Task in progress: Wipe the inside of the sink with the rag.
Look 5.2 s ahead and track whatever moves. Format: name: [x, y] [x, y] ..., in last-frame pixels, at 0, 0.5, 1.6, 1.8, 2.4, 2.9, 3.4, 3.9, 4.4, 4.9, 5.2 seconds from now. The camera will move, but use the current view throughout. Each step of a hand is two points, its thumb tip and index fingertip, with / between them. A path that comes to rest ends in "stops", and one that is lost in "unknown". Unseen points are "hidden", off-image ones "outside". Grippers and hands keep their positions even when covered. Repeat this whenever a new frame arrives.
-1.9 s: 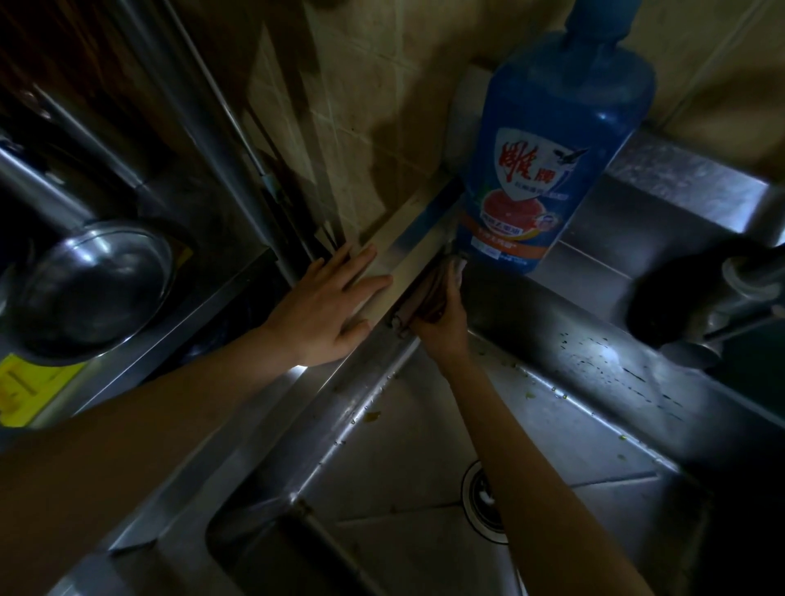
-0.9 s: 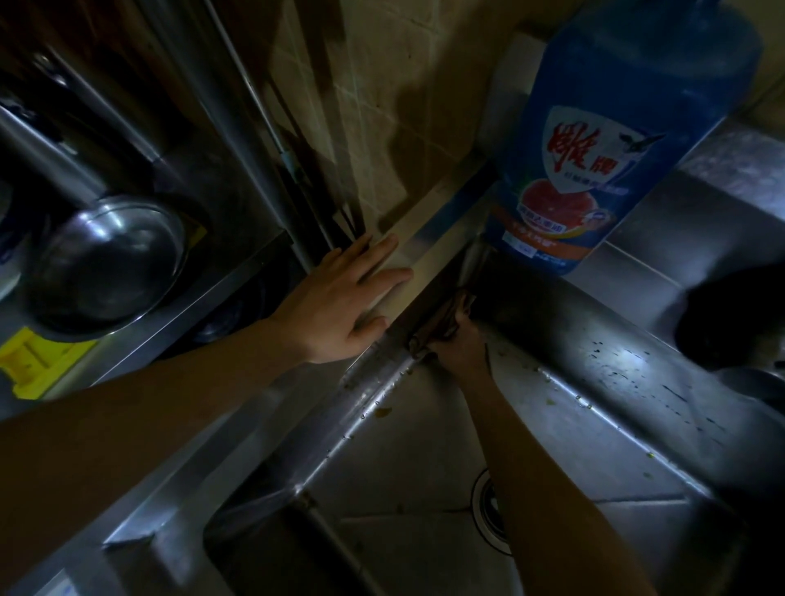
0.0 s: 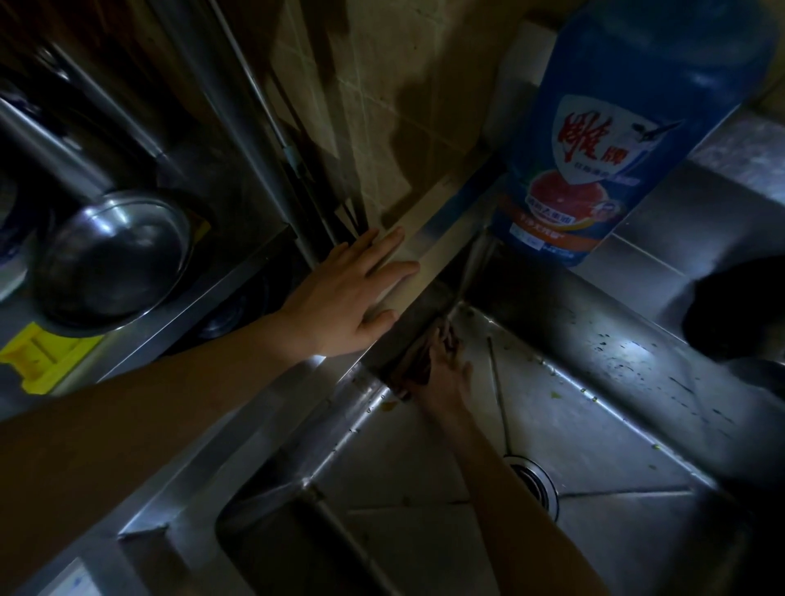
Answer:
brownish-grey rag: [420, 359] [437, 343] [425, 349] [429, 349] [424, 343] [440, 324] [439, 318] [431, 315] [423, 324] [416, 325] [387, 354]
left hand: [397, 311]/[412, 263] [396, 311]/[412, 262] [396, 310]/[412, 263] [396, 310]/[412, 263] [397, 311]/[412, 264] [390, 318]/[403, 271] [383, 327]/[398, 277] [365, 333]/[370, 262] [366, 333]/[370, 263] [321, 368]/[332, 300] [322, 368]/[332, 301]
right hand: [397, 373]/[441, 324] [409, 360]/[453, 313] [411, 367]/[457, 319] [414, 364]/[462, 323] [423, 361]/[431, 339] [429, 336]/[447, 312] [432, 325]/[446, 300] [424, 325]/[431, 305] [414, 338]/[418, 318] [408, 344]/[416, 320] [389, 370]/[394, 357]

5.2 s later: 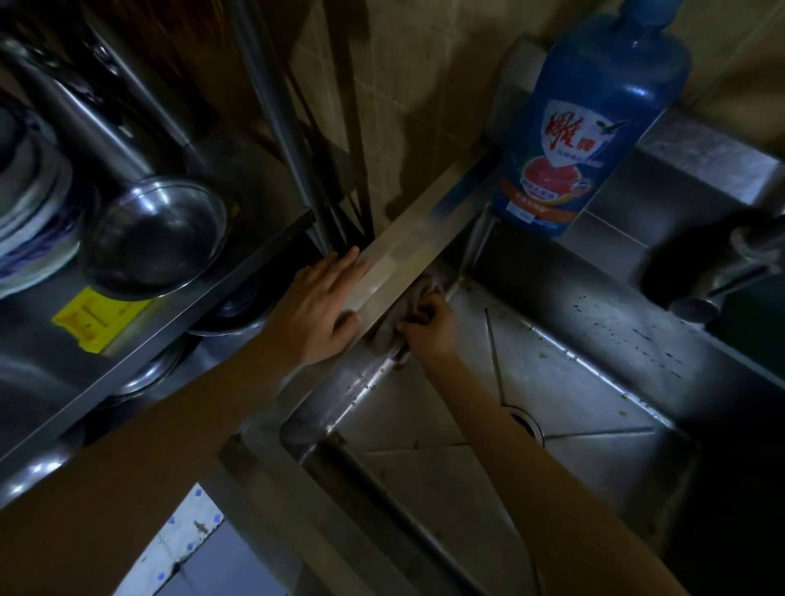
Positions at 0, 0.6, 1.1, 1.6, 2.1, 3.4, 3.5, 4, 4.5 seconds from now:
brownish-grey rag: [406, 310] [397, 323] [399, 324] [398, 329] [422, 310] [413, 327] [407, 335] [409, 337] [379, 375]
right hand: [407, 324]/[412, 312] [390, 337]/[396, 324] [397, 335]/[400, 322] [398, 340]/[403, 321] [421, 317]/[425, 299] [418, 336]/[418, 320] [413, 345]/[414, 328] [412, 345]/[413, 327] [384, 364]/[383, 363]

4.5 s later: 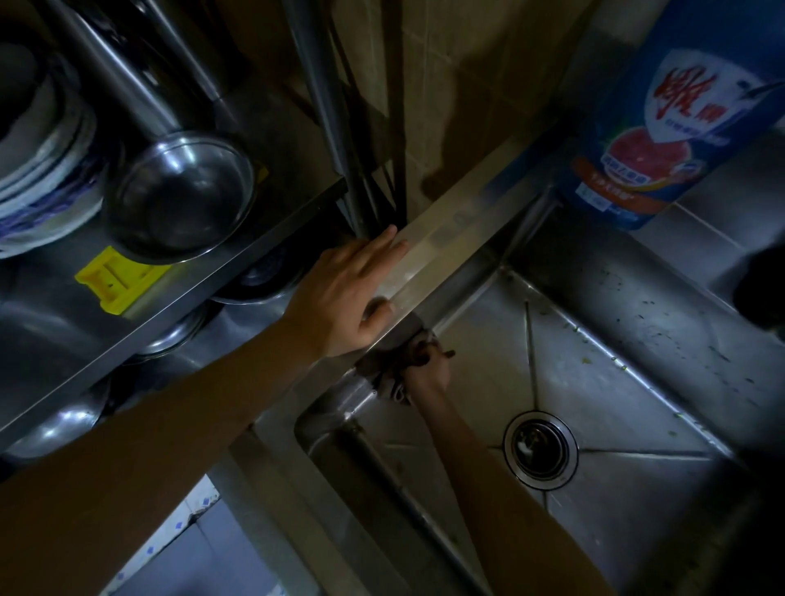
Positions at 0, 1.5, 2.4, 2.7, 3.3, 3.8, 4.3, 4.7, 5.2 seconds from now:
brownish-grey rag: [404, 365] [388, 355] [365, 383] [353, 395] [357, 397] [363, 393] [368, 394] [366, 400] [374, 396]
left hand: [392, 304]/[402, 242] [327, 346]/[333, 284] stops
right hand: [410, 354]/[409, 352] [388, 361]/[403, 337] [359, 386]/[368, 371] [348, 395]/[358, 374] [354, 398]/[360, 380] [364, 393]/[371, 373] [369, 395]/[376, 376] [358, 403]/[369, 391] [385, 395]/[382, 387]

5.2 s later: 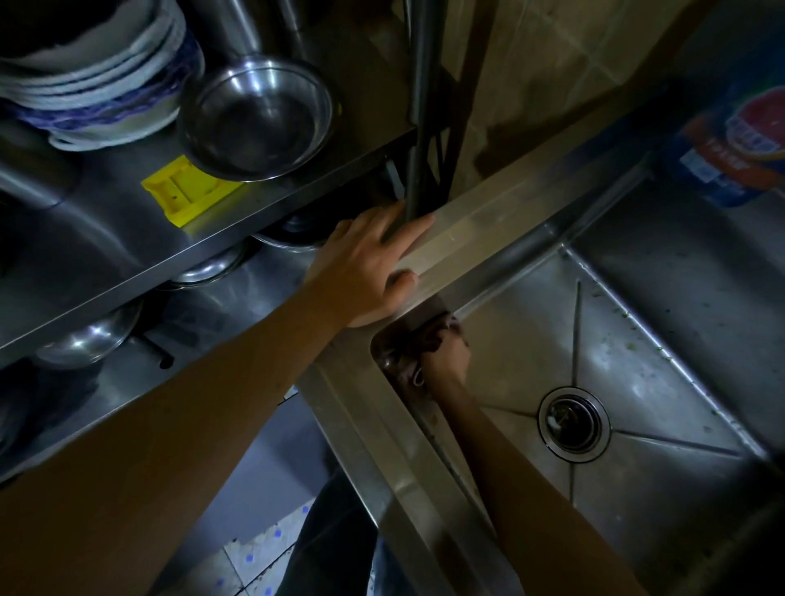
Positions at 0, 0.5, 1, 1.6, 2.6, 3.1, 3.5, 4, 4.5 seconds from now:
brownish-grey rag: [418, 347] [403, 366] [405, 364] [404, 366] [405, 371] [406, 377] [412, 385] [420, 396] [420, 399]
left hand: [409, 270]/[424, 212] [408, 268]/[423, 214] [394, 283]/[412, 223] [397, 282]/[411, 225] [395, 286]/[411, 226] [395, 286]/[412, 224] [393, 287]/[411, 228] [389, 283]/[407, 232] [408, 276]/[427, 221]
right hand: [431, 346]/[426, 339] [402, 369]/[400, 358] [402, 368]/[403, 367] [395, 370]/[397, 370] [400, 377]/[393, 363] [412, 386]/[400, 362] [413, 395]/[402, 375] [425, 407]/[409, 388] [417, 397]/[409, 376]

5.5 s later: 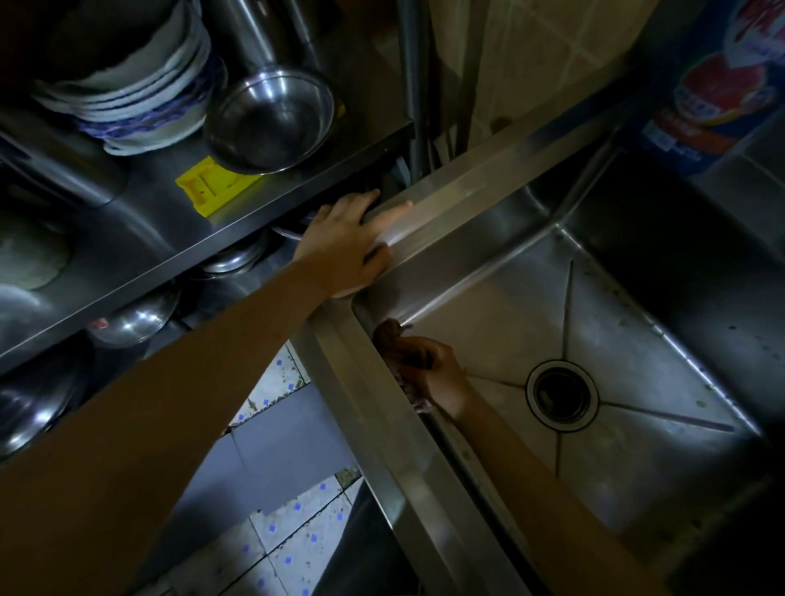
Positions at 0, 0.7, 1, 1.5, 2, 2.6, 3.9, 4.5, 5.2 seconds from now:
brownish-grey rag: [402, 360] [406, 370] [398, 362] [397, 364] [395, 359] [408, 377] [428, 412] [433, 414] [435, 420]
left hand: [386, 247]/[401, 198] [354, 276]/[349, 219] [355, 278]/[346, 224] [355, 278]/[347, 222] [357, 279]/[346, 223] [358, 291]/[351, 235] [359, 302]/[351, 239] stops
right hand: [396, 368]/[395, 337] [413, 375]/[402, 351] [402, 355]/[399, 353] [390, 355]/[388, 350] [392, 353]/[384, 338] [407, 374]/[403, 371] [434, 413]/[422, 401] [440, 426]/[427, 401] [437, 423]/[422, 404]

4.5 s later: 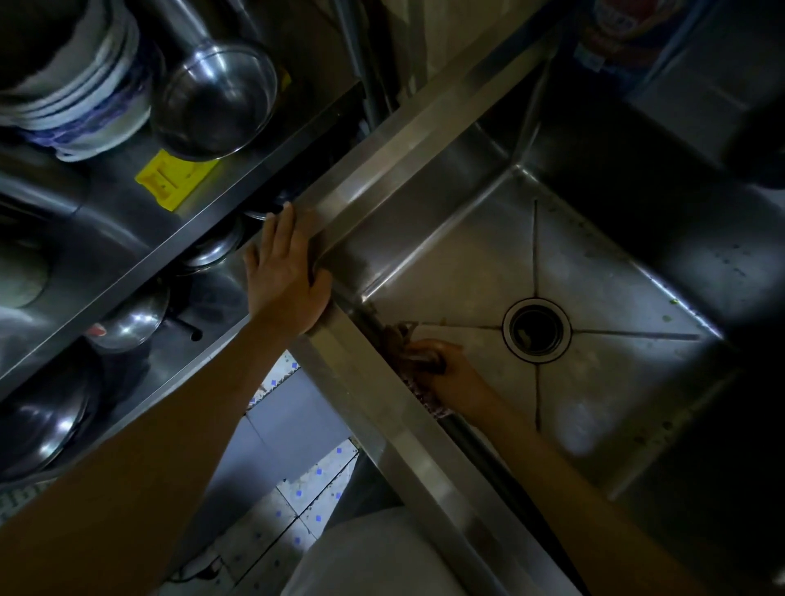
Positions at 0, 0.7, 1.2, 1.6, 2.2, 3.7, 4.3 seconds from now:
brownish-grey rag: [411, 362] [414, 368] [423, 378] [403, 360] [403, 357] [438, 395] [451, 412]
left hand: [320, 268]/[305, 211] [320, 268]/[304, 212] [321, 269]/[303, 211] [320, 268]/[305, 210] [321, 269]/[305, 212] [374, 308]/[376, 283] [373, 305]/[374, 290]
right hand: [418, 372]/[404, 352] [416, 370]/[400, 356] [415, 367]/[403, 370] [405, 358]/[390, 348] [398, 348]/[390, 343] [450, 398]/[437, 389] [450, 407]/[442, 411]

